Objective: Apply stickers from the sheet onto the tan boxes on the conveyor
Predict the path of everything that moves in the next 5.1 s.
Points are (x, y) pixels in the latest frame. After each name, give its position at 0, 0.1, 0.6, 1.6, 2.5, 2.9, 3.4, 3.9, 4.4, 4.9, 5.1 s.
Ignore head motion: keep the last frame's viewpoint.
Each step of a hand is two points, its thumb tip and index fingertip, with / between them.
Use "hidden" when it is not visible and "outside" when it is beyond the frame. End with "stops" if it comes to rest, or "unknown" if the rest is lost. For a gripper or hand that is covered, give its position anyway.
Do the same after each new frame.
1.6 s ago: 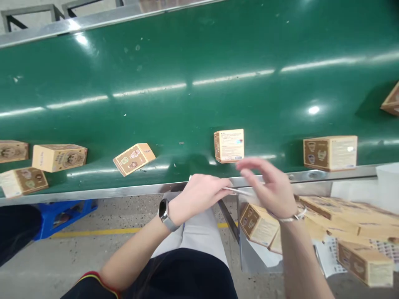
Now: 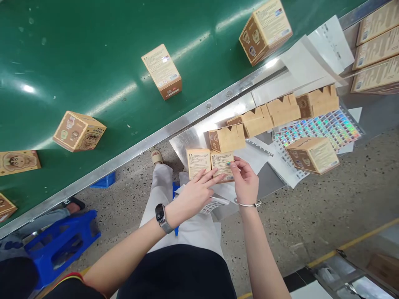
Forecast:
holographic sticker sheet: (211, 203) (212, 202) (215, 205) (155, 206) (129, 190) (120, 184) (156, 161) (169, 156) (176, 151) (185, 152) (167, 183)
tan printed box: (223, 164) (223, 164) (223, 164) hidden (186, 27) stops
tan printed box: (79, 131) (79, 131) (79, 131) (79, 131) (79, 131) (79, 131) (79, 131) (79, 131) (102, 77) (58, 25) (58, 25)
tan printed box: (19, 162) (19, 162) (19, 162) (19, 162) (19, 162) (19, 162) (19, 162) (19, 162) (19, 162) (19, 162) (127, 97)
left hand: (212, 197)/(208, 199) (212, 197)/(208, 199) (215, 201)/(211, 202) (154, 194)/(153, 199) (126, 175)/(130, 178) (125, 166)/(124, 174) (149, 161)/(148, 167) (162, 152)/(165, 159) (168, 148)/(172, 155) (176, 154)/(175, 158) (163, 179)/(159, 183)
right hand: (232, 163)/(231, 165) (232, 163)/(231, 165) (244, 160)/(245, 161) unknown

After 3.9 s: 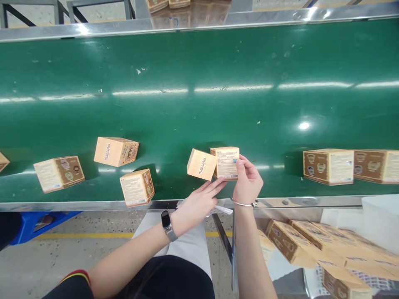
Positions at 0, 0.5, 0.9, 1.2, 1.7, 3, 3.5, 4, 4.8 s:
holographic sticker sheet: (219, 209) (228, 209) (244, 222) (220, 246) (201, 239) (189, 241) (167, 213) (183, 230) (184, 213)
tan printed box: (226, 163) (242, 161) (293, 176) stops
tan printed box: (202, 164) (202, 164) (202, 164) (232, 158) (222, 177) (208, 188) (127, 171) stops
tan printed box: (116, 151) (116, 151) (116, 151) (116, 151) (116, 151) (236, 181) (165, 156) (168, 152) (168, 152)
tan printed box: (137, 187) (137, 187) (137, 187) (137, 187) (137, 187) (176, 186) (108, 169) stops
left hand: (214, 201)/(212, 207) (222, 201)/(221, 207) (232, 217)/(228, 218) (215, 238)/(209, 239) (194, 232)/(191, 237) (186, 227)/(186, 232) (159, 212)/(160, 219) (181, 210)/(179, 215) (183, 199)/(183, 206)
right hand: (239, 160)/(235, 163) (248, 158)/(245, 161) (262, 159)/(271, 146) (237, 170)/(239, 143) (240, 158)/(228, 144) (233, 191)/(242, 182) (178, 172)/(180, 159) (191, 206)/(183, 202) (194, 192)/(191, 195)

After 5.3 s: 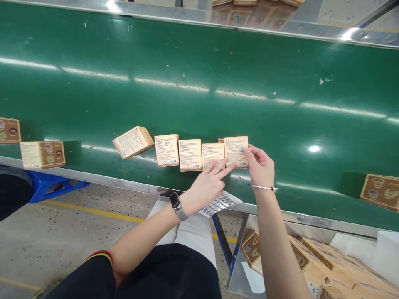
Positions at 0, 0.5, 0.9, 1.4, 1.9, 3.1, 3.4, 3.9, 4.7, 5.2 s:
holographic sticker sheet: (219, 203) (228, 204) (256, 211) (255, 220) (258, 215) (270, 227) (274, 225) (275, 215) (291, 217) (295, 218)
tan printed box: (213, 154) (213, 154) (213, 154) (213, 154) (213, 154) (302, 169) outside stops
tan printed box: (236, 151) (236, 151) (260, 158) outside stops
left hand: (221, 190)/(217, 192) (230, 189)/(230, 194) (246, 206)/(242, 208) (249, 201)/(246, 204) (253, 194)/(253, 200) (268, 199)/(266, 203) (265, 198)/(261, 200) (278, 196)/(274, 201) (300, 203)/(302, 209) (308, 205)/(309, 210)
right hand: (243, 149)/(242, 151) (257, 149)/(260, 149) (263, 171)/(259, 137) (260, 197)/(249, 191) (282, 177)/(280, 178) (295, 179)/(303, 151) (299, 189)/(290, 173) (289, 199)/(281, 199) (325, 170)/(318, 173) (341, 169)/(348, 162)

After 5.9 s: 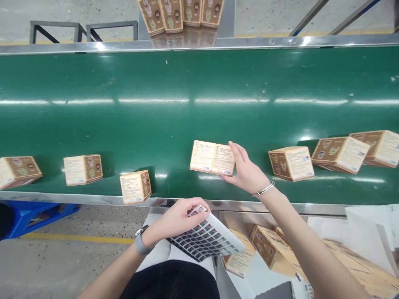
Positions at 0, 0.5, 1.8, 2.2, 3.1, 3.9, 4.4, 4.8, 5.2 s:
holographic sticker sheet: (206, 237) (198, 214) (231, 205) (236, 205) (256, 213) (277, 194) (287, 192) (286, 210) (229, 232)
tan printed box: (223, 159) outside stops
tan printed box: (203, 156) outside stops
left hand: (206, 213)/(208, 219) (194, 200)/(200, 210) (234, 190)/(224, 198) (243, 190)/(231, 196) (238, 190)/(230, 196) (269, 176)/(283, 167) (282, 175)/(293, 171) (259, 168)/(256, 172) (264, 220)/(255, 219)
right hand: (224, 174)/(229, 142) (200, 202)/(193, 201) (249, 158)/(251, 163) (258, 156)/(265, 156) (246, 183)/(239, 185) (279, 149)/(278, 152) (301, 145)/(308, 141) (328, 219)/(320, 191) (262, 222)/(256, 218)

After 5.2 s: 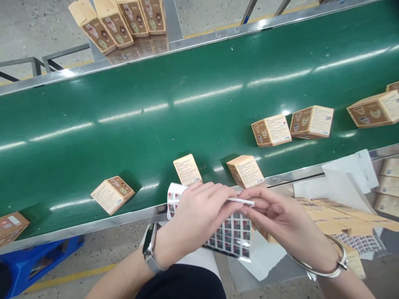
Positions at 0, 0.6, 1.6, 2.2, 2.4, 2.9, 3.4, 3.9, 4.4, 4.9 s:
holographic sticker sheet: (215, 223) (218, 224) (219, 177) (229, 170) (237, 167) (245, 223) (181, 240) (155, 245) (153, 226) (147, 234)
tan printed box: (246, 171) (246, 171) (246, 171) (303, 153) (306, 152) (297, 149) (314, 152) (314, 152) hidden hidden
tan printed box: (188, 169) (188, 169) (188, 169) (188, 169) (188, 169) (188, 169) (258, 147) (159, 180) stops
left hand: (242, 203)/(238, 204) (244, 199)/(233, 210) (260, 182)/(258, 186) (271, 176)/(271, 181) (284, 176)/(285, 181) (267, 216)/(260, 225) (195, 208)/(193, 218) (165, 222)/(166, 232) (156, 215)/(156, 223) (155, 206)/(155, 218)
right hand: (238, 206)/(236, 202) (257, 203)/(250, 202) (287, 154)/(285, 160) (294, 151)/(302, 152) (298, 147)/(303, 148) (304, 140)/(302, 140) (247, 160)/(258, 136) (180, 186)/(180, 174) (157, 211)/(151, 208) (152, 206)/(150, 206)

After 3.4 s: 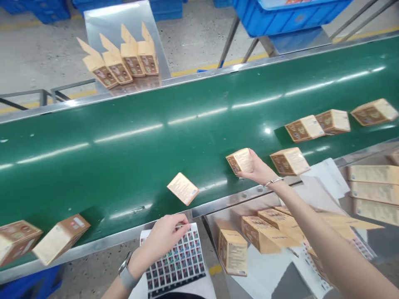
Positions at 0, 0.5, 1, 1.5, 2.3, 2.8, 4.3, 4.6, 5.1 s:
holographic sticker sheet: (175, 260) (148, 268) (145, 245) (138, 254) (162, 232) (171, 228) (184, 255) (170, 228) (150, 262)
tan printed box: (240, 161) (153, 197) (153, 197) (153, 197) (140, 188) (144, 186) (197, 155) stops
tan printed box: (183, 189) (183, 189) (183, 189) (183, 189) (183, 189) (183, 189) (183, 171) (180, 180) (149, 197)
tan printed box: (61, 239) (61, 239) (61, 239) (61, 239) (61, 239) (61, 239) (61, 239) (157, 193) (129, 205)
left hand: (188, 224)/(186, 235) (158, 241)/(159, 253) (148, 233)/(148, 242) (148, 223)/(147, 236) (163, 213)/(166, 217) (172, 211)/(175, 216) (181, 227)/(183, 232) (165, 222)/(169, 228) (153, 236)/(153, 244)
right hand: (235, 173)/(243, 150) (173, 202)/(173, 190) (150, 228)/(144, 226) (144, 222)/(143, 223) (143, 180)/(152, 179) (156, 177)/(160, 176) (194, 180)/(190, 156) (184, 196)/(185, 164) (162, 231)/(158, 223)

